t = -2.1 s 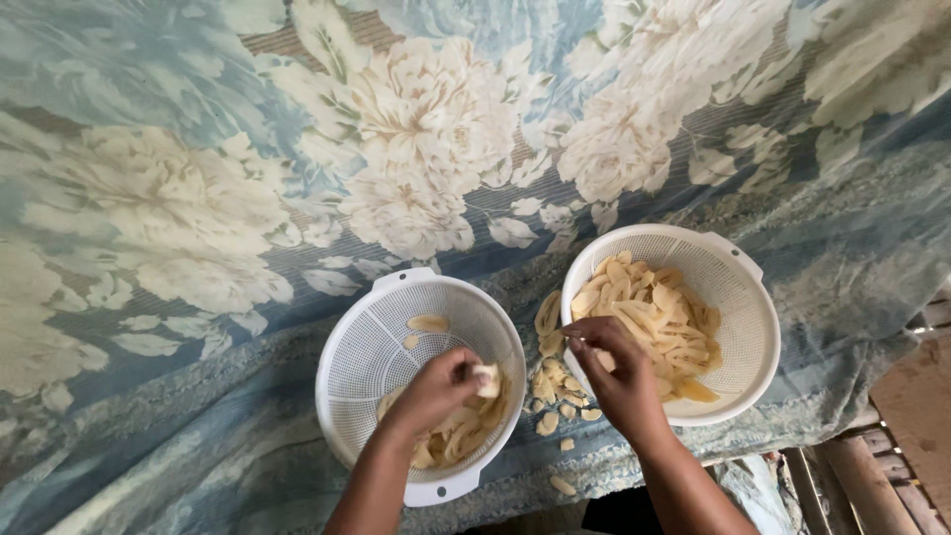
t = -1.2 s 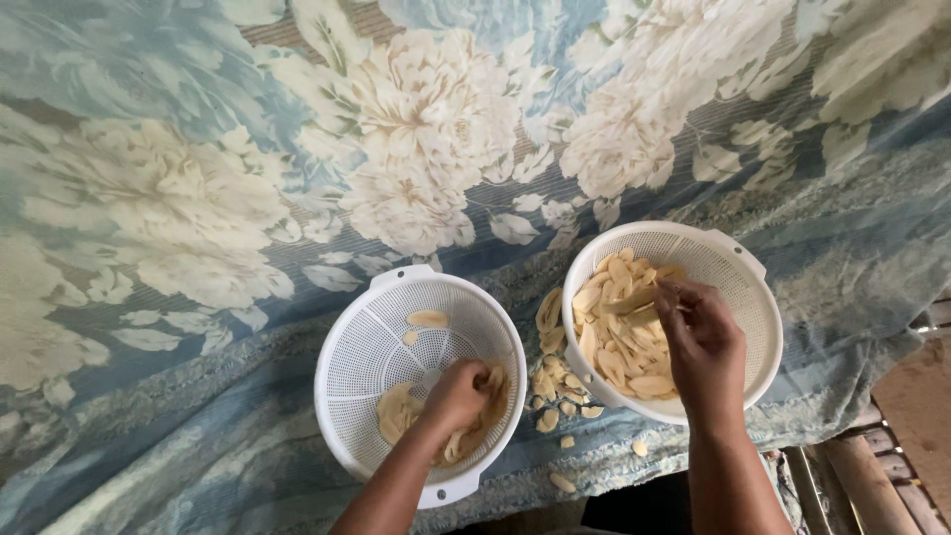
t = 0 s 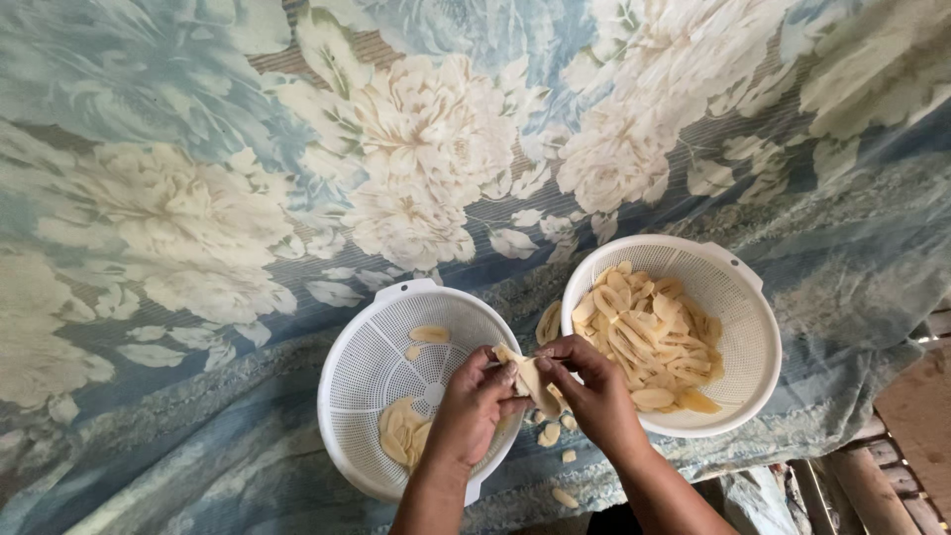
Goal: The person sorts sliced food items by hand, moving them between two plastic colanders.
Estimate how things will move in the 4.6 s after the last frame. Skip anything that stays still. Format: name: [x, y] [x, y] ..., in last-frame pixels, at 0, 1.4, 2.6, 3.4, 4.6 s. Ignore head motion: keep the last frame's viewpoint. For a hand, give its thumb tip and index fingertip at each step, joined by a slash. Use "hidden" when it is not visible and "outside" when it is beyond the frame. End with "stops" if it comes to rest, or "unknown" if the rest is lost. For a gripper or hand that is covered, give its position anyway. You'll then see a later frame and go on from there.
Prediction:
small clump of pale slices: [528, 377] [528, 354] hidden hidden hidden
pale yellow slice: hidden hidden hidden [515, 371] [568, 368]
left hand: [510, 367]/[518, 354] [521, 361]/[519, 351] [494, 386]/[491, 379] [515, 381]/[520, 376] [551, 365]/[558, 352]
right hand: [544, 365]/[540, 362] [572, 363]/[573, 339] [648, 322]/[650, 316] [577, 347]/[572, 344] [583, 356]/[580, 331]

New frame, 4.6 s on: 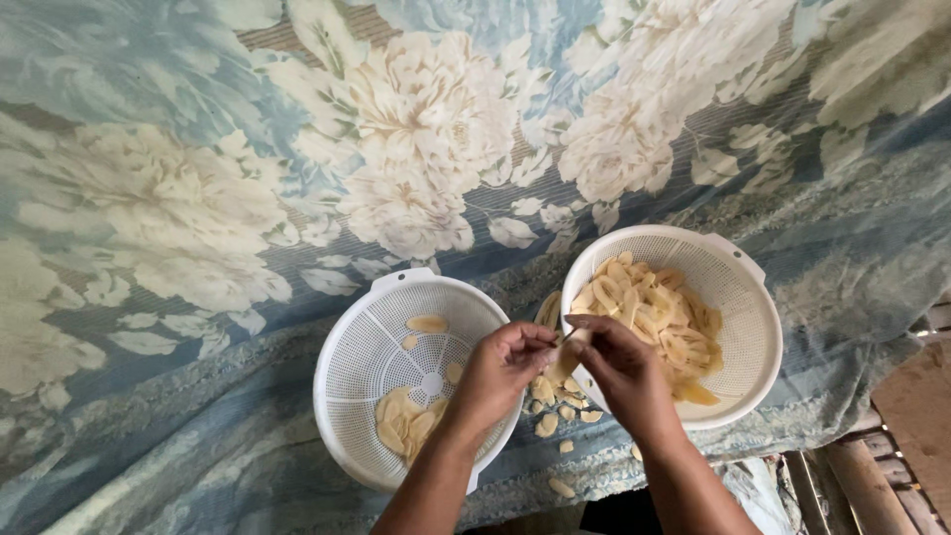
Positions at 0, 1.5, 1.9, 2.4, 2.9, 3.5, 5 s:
thin stack of pale slices: hidden [484, 350] [497, 354] [566, 337] hidden hidden hidden
bunch of long pale slices: hidden hidden hidden hidden hidden [445, 367] [508, 368]
left hand: [548, 354]/[555, 341] [476, 362]/[486, 356] [493, 353]/[495, 347] [539, 338]/[547, 330] [489, 413]/[492, 384] [450, 349]/[448, 347] [503, 358]/[499, 324]
right hand: [581, 345]/[578, 320] [521, 365]/[517, 341] [616, 313]/[611, 296] [595, 333]/[587, 324] [648, 311]/[644, 301] [560, 343]/[554, 340] [503, 341]/[508, 303]

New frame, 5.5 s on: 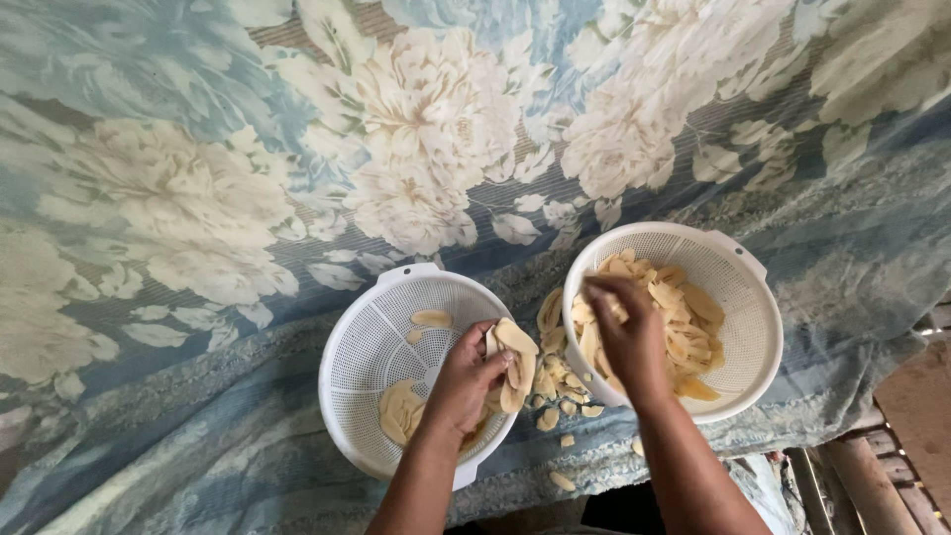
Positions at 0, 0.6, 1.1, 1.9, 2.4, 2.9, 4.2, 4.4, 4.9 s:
bunch of long pale slices: [513, 361] [530, 362] [522, 343] [517, 331] [531, 341] stops
left hand: [508, 353]/[507, 326] [516, 340]/[522, 328] [516, 352]/[503, 309] [513, 340]/[505, 301] [529, 350]/[522, 312] [534, 358]/[522, 315] [545, 366]/[524, 309] stops
right hand: [587, 294]/[585, 283] [559, 338]/[548, 320] [542, 373]/[534, 337] [541, 382]/[528, 354] [640, 302]/[611, 308] [570, 348]/[570, 337] [566, 375]/[554, 363] [568, 375]/[556, 364] [566, 383]/[554, 363]

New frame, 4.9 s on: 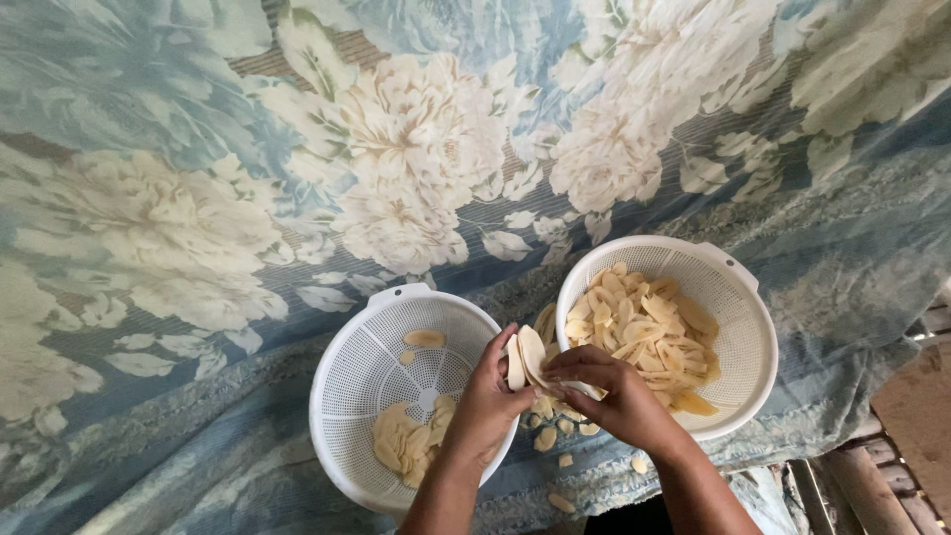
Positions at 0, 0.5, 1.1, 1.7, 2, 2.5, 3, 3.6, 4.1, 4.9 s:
bluish-white plastic colander: [415, 403] [415, 403] [415, 403] [415, 403] [415, 403] [415, 403] [415, 403] [414, 401] [415, 383] [417, 385]
bunch of long pale slices: [526, 358] [531, 358] [526, 360] [535, 364] [526, 349] [524, 345] [547, 351] hidden hidden hidden
oval yellow slice: [423, 339] [423, 339] [423, 339] [423, 339] [423, 339] [423, 339] [423, 339] hidden hidden [513, 375]
left hand: [539, 388]/[515, 326] [537, 381]/[528, 337] [544, 379]/[531, 341] [550, 395]/[549, 346] [541, 368]/[538, 330] [516, 346]/[531, 327] [551, 358]/[561, 344] [466, 335]/[467, 314] [441, 345]/[439, 336] [510, 393]/[502, 371]
right hand: [561, 398]/[548, 378] [564, 376]/[560, 361] [563, 383]/[554, 365] [612, 338]/[605, 323] [619, 336]/[615, 321] [644, 326]/[640, 314] [606, 341]/[602, 322] [649, 329]/[637, 314] [620, 337]/[614, 322] [536, 375]/[530, 366]

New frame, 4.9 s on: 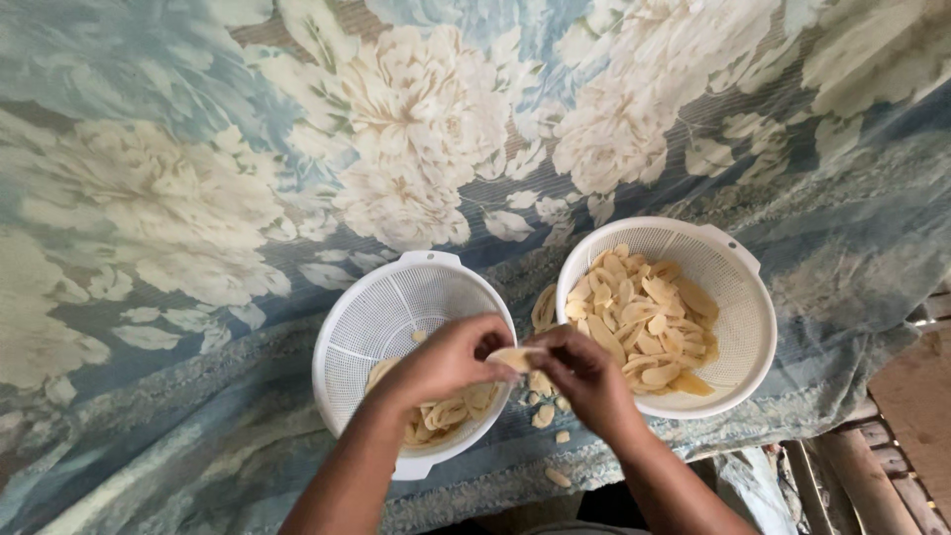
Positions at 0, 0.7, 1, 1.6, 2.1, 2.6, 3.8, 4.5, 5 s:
large handful of pale slices: hidden [397, 397] [398, 402] [404, 399] [400, 365] [453, 332] [445, 343] [466, 335] [455, 334]
left hand: [511, 375]/[503, 354] [401, 397]/[392, 372] [392, 405]/[400, 373] [397, 419]/[403, 393] [395, 365]/[403, 355] [427, 337]/[444, 318] [432, 352]/[441, 319] [440, 345]/[462, 320] [457, 354]/[456, 321]
right hand: [537, 359]/[532, 350] [635, 316]/[632, 308] [636, 317]/[631, 305] [643, 315]/[639, 304] [623, 317]/[615, 308] [506, 352]/[506, 328] [626, 293]/[628, 272] [474, 366]/[475, 348] [490, 352]/[489, 335]

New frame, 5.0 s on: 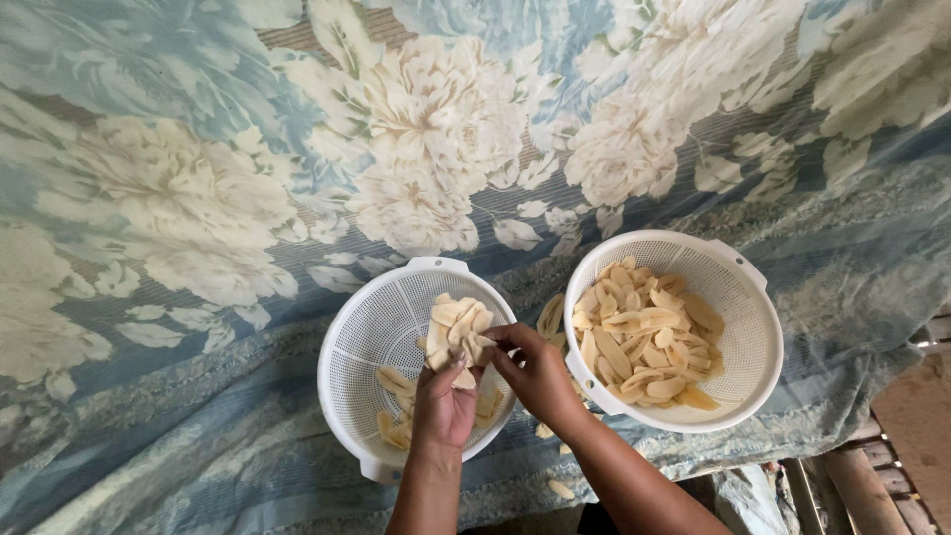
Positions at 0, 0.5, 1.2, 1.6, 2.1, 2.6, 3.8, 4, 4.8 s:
large handful of pale slices: [458, 334] [429, 330] [412, 320] [433, 315] [440, 322] [451, 324] [481, 322] stops
left hand: [459, 354]/[459, 322] [447, 347]/[433, 321] [409, 335]/[409, 306] [453, 337]/[435, 304] [465, 345]/[445, 315] [455, 345]/[443, 309] [486, 330]/[478, 299] [484, 328]/[481, 301] [477, 331]/[479, 306]
right hand: [493, 353]/[491, 336] [470, 357]/[470, 326] [462, 354]/[465, 341] [470, 356]/[466, 336] [479, 372]/[478, 343] [550, 328]/[540, 313] [614, 284]/[609, 280] [638, 290]/[640, 281] [511, 343]/[521, 333]

